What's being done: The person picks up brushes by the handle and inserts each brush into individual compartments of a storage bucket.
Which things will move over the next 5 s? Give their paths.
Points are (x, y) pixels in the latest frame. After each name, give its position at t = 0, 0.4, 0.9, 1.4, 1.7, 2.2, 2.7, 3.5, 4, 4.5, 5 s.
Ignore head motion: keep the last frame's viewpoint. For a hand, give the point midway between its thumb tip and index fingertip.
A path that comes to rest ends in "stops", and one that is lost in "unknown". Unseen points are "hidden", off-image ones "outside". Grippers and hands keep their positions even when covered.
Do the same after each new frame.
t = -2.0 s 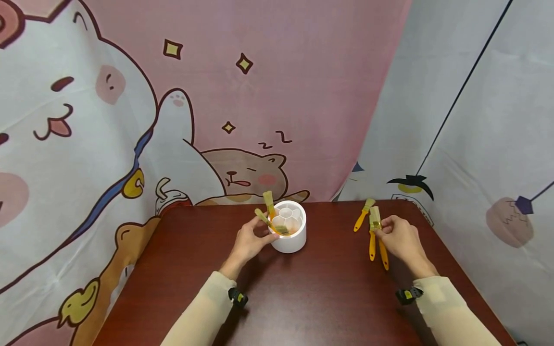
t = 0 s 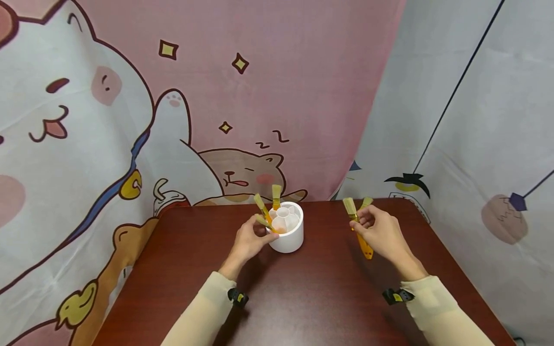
yellow-handled brush: (357, 228) (354, 226) (344, 223) (329, 215) (318, 209) (304, 200) (296, 201) (290, 206) (287, 212) (286, 215) (285, 218)
right hand: (360, 223) (356, 221) (348, 217) (333, 211) (323, 205) (310, 199) (302, 200) (295, 206) (291, 214) (292, 218) (293, 222)

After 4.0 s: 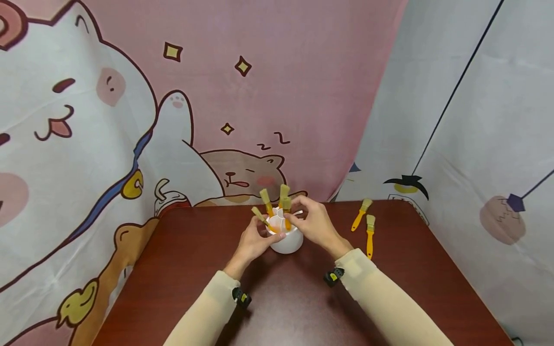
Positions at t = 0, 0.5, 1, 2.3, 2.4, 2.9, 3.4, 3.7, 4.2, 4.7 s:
yellow-handled brush: (287, 212) (286, 216) (286, 218) (283, 226) stops
right hand: (292, 214) (293, 219) (294, 223) (293, 230) (294, 230) (304, 230) (320, 226) (331, 223) (348, 225) (364, 225)

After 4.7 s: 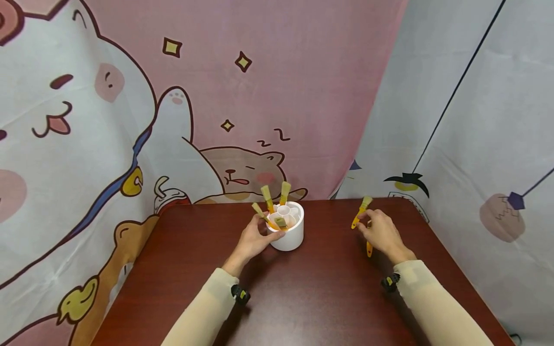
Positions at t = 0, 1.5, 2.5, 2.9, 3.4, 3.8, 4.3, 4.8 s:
yellow-handled brush: (369, 241) (372, 236) (368, 234) (357, 231) (343, 240) (336, 250) (336, 252) (323, 241)
right hand: (365, 223) (378, 233) (378, 226) (372, 224) (363, 226) (354, 229) (347, 230) (336, 230)

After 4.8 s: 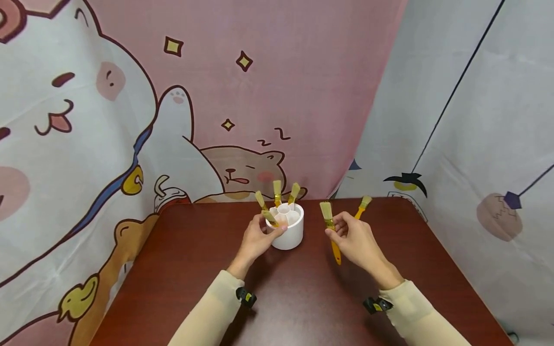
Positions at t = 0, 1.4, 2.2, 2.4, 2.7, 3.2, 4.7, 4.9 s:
yellow-handled brush: (332, 233) (304, 198) (297, 204) (296, 206) (292, 210) (292, 212) (289, 218) (289, 218)
right hand: (336, 229) (309, 203) (303, 209) (300, 212) (298, 218) (298, 221) (309, 219) (315, 218)

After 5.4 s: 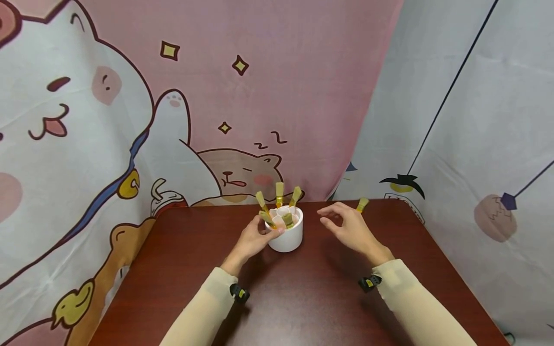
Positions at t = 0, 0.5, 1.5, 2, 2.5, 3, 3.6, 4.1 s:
yellow-handled brush: (361, 207) (361, 207) (361, 207) (361, 207) (357, 212) (356, 212) (360, 216) (361, 218)
right hand: (326, 217) (345, 211) (356, 213) (362, 211) (367, 213) (365, 215) (370, 217) (370, 220)

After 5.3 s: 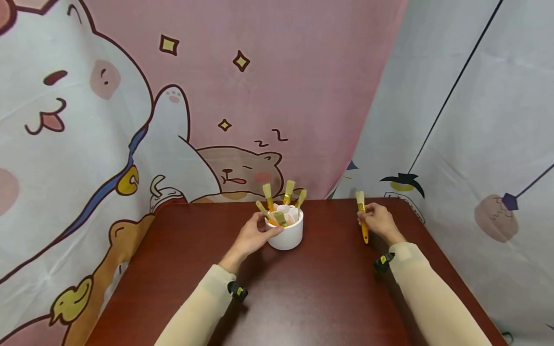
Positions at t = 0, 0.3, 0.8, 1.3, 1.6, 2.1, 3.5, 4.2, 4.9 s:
yellow-handled brush: (363, 216) (360, 215) (354, 209) (342, 208) (332, 209) (322, 210) (315, 207) (306, 200) (299, 203)
right hand: (368, 213) (365, 207) (359, 202) (345, 201) (335, 205) (325, 207) (320, 205) (312, 200) (305, 205)

